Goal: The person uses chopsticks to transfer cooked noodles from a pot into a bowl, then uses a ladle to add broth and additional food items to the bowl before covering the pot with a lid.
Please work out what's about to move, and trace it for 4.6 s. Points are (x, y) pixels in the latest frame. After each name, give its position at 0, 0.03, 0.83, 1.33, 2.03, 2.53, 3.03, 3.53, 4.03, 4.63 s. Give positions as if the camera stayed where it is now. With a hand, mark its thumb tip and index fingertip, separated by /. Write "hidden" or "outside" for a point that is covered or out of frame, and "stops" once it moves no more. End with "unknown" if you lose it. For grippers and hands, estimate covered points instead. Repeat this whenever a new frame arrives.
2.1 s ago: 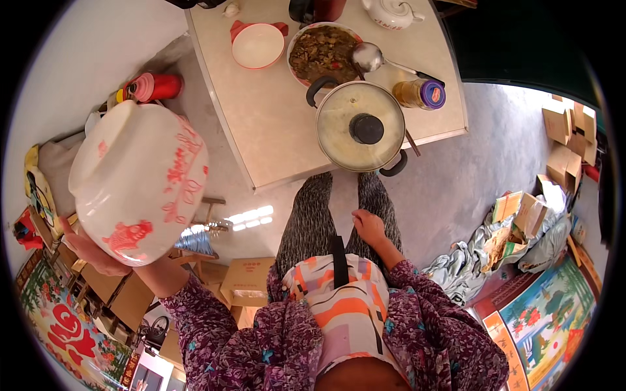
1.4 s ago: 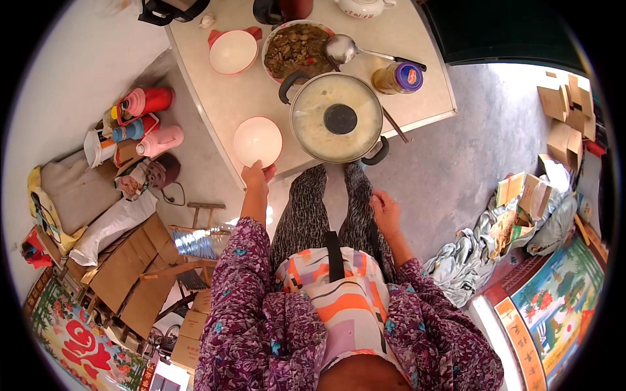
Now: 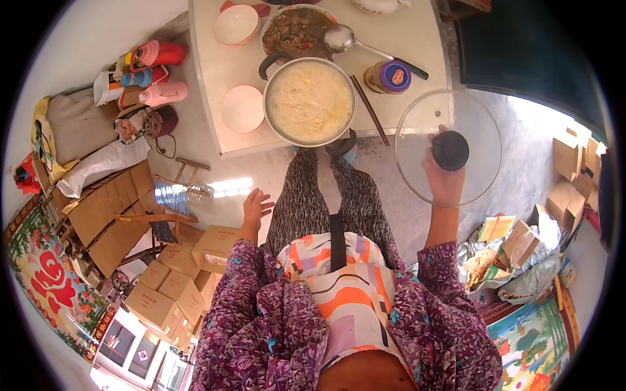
glass pot lid with black knob: (449, 149) (449, 153) (418, 121) (425, 121) stops
pair of dark wooden chopsticks: hidden hidden (334, 85) (334, 85) (334, 85) (334, 85) (337, 74) (353, 77) (325, 178) (288, 210)
left hand: (260, 192)/(259, 189) (261, 191)/(259, 189) (259, 204)/(254, 199) (267, 200)/(262, 195) (274, 197)/(268, 191) (277, 200)/(273, 195) (273, 205)/(269, 200) (266, 199)/(262, 195) (307, 191)/(315, 182) (292, 193)/(308, 199)
right hand: (426, 156)/(440, 130) (428, 162)/(441, 136) (424, 123)/(414, 116) (452, 142)/(434, 134) (448, 152)/(435, 146) (355, 144)/(359, 132) (349, 114)/(354, 110) (356, 118)/(361, 114) (346, 207)/(349, 199) (314, 240)/(310, 231)

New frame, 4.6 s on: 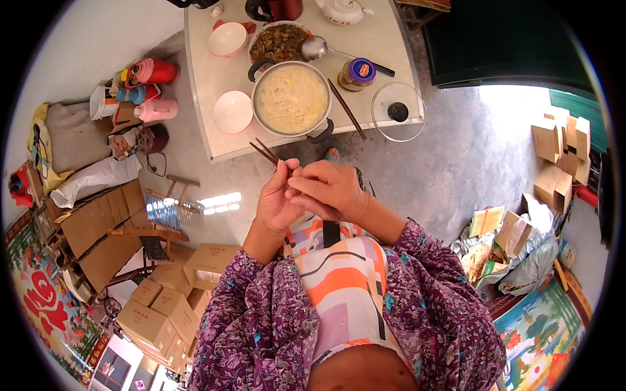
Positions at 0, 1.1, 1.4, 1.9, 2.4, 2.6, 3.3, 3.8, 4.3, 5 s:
pair of dark wooden chopsticks: (278, 163) (324, 109) (326, 111) (313, 82) (308, 104) (317, 116) (334, 104) (328, 107) (321, 112) (317, 119)
cooked white noodles: (291, 99) (291, 99) (292, 99) (290, 101) (287, 99) (278, 101) (282, 100) (292, 100) (288, 105) (280, 105)
left hand: (280, 163)/(295, 163) (218, 243)/(219, 240) (220, 236)/(221, 231) (218, 237)/(219, 233) (221, 237)/(222, 233) (222, 237)/(222, 234) (219, 234)/(220, 231) (225, 160)/(229, 159) (231, 122)/(235, 121) (230, 132)/(230, 127)
right hand: (302, 198)/(298, 184) (325, 101)/(325, 106) (338, 104)/(338, 106) (312, 78)/(314, 76) (307, 100)/(311, 100) (325, 109)/(327, 109) (349, 98)/(348, 93) (332, 99)/(331, 96) (332, 105)/(330, 106) (341, 118)/(335, 116)

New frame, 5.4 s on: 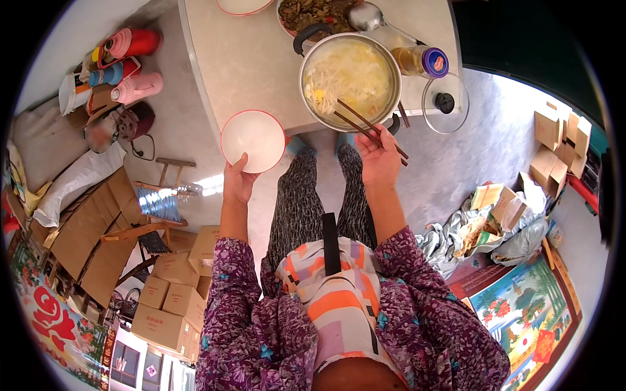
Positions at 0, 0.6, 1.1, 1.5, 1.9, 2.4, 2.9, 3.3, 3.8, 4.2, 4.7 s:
white bowl with red rim: (252, 142) (252, 151) (273, 154) (308, 146) (322, 147) (330, 146) (320, 148) (316, 155) (307, 156) (300, 157) (299, 157)
pair of dark wooden chopsticks: (372, 132) (358, 131) (366, 122) (386, 120) (431, 122) (408, 168) (440, 131) (395, 108) (375, 103) (373, 122) (363, 129)
cooked white noodles: (326, 90) (321, 88) (331, 82) (351, 82) (388, 75) (330, 133) (316, 129) (314, 137) (306, 138) (298, 138) (294, 139)
left hand: (247, 153)/(243, 143) (242, 162)/(238, 148) (249, 159)/(249, 143) (284, 143)/(274, 136) (303, 138)/(287, 134) (301, 140)/(293, 128) (287, 144)/(288, 134) (282, 153)/(286, 141) (274, 156)/(277, 143) (267, 158)/(271, 142) (261, 158)/(268, 139)
right hand: (386, 132)/(379, 127) (373, 135)/(366, 132) (385, 134)/(379, 130) (407, 133)/(401, 129) (458, 138)/(451, 132) (431, 165)/(419, 158) (463, 131)/(454, 123) (395, 99)/(390, 93) (386, 93)/(377, 92) (388, 115)/(378, 114) (382, 131)/(372, 129)

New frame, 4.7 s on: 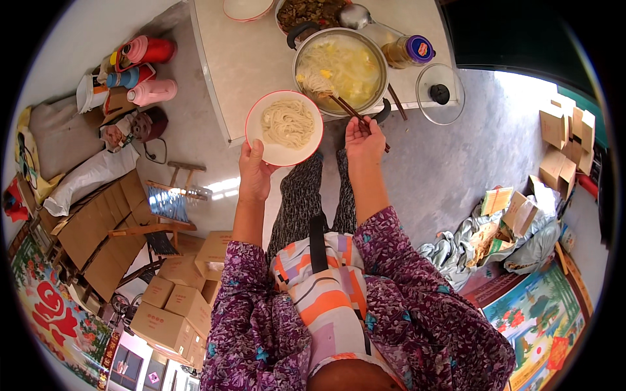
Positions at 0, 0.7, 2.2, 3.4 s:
white bowl with red rim: (285, 128) (295, 117) (301, 122) (286, 129)
pair of dark wooden chopsticks: (357, 119) (393, 107) (393, 73) (373, 117)
cooked white noodles: (288, 123) (296, 113) (303, 118) (288, 125)
left hand: (256, 138)/(265, 126) (271, 124)/(270, 121) (274, 130)/(277, 124) (257, 138)/(264, 129)
right hand: (375, 120)/(366, 118) (419, 114)/(408, 110) (390, 64)/(387, 63) (387, 111)/(377, 111)

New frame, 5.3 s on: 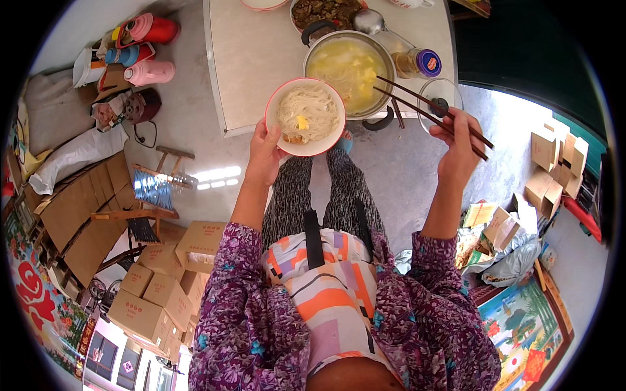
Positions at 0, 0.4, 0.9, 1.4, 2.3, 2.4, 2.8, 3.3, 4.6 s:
white bowl with red rim: (305, 117) (296, 119) (290, 122) (287, 121) (290, 122) (291, 122) (292, 122) (297, 120) (312, 122)
pair of dark wooden chopsticks: (431, 116) (384, 104) (373, 96) (383, 101) (372, 83) (374, 87) (381, 94) (393, 99) (401, 123)
cooked white noodles: (307, 113) (298, 117) (293, 119) (290, 118) (291, 119) (292, 119) (294, 119) (299, 117) (313, 119)
left hand: (276, 123)/(279, 114) (264, 127)/(271, 116) (260, 130)/(267, 120) (258, 130)/(264, 120) (261, 130)/(265, 121) (263, 131)/(267, 120) (265, 130)/(268, 121) (271, 127)/(272, 118) (281, 126)/(285, 117)
right hand: (460, 116)/(450, 110) (387, 94)/(382, 92) (382, 87)/(376, 88) (399, 97)/(391, 97) (380, 74)/(374, 76) (386, 78)/(379, 80) (394, 87)/(386, 89) (412, 97)/(403, 97) (431, 120)/(420, 120)

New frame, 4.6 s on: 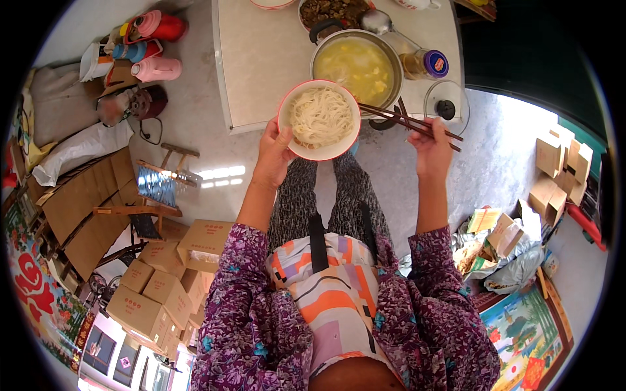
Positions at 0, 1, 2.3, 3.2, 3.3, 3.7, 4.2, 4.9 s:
white bowl with red rim: (319, 120) (277, 113) (268, 81) stops
pair of dark wooden chopsticks: (409, 124) (434, 127) (486, 89) (453, 119) (448, 124) (417, 150) (466, 154) (404, 62)
metal ladle with black handle: (406, 37) (406, 37) (406, 37) (411, 15) (415, 18) (384, 74) (302, 78) (317, 108)
cooked white noodles: (320, 117) (280, 111) (271, 81) stops
left hand: (288, 123)/(291, 115) (247, 125)/(262, 110) (234, 167)/(240, 171) (284, 173)/(283, 172) (306, 153)/(307, 148) (408, 132)/(422, 131) (312, 131)/(309, 124) (307, 160)/(301, 137)
right hand: (439, 121)/(428, 121) (474, 147)/(467, 146) (461, 73)/(461, 68) (456, 58)/(454, 49) (459, 79)/(454, 68) (409, 170)/(402, 164) (459, 142)/(457, 132) (398, 58)/(401, 56)

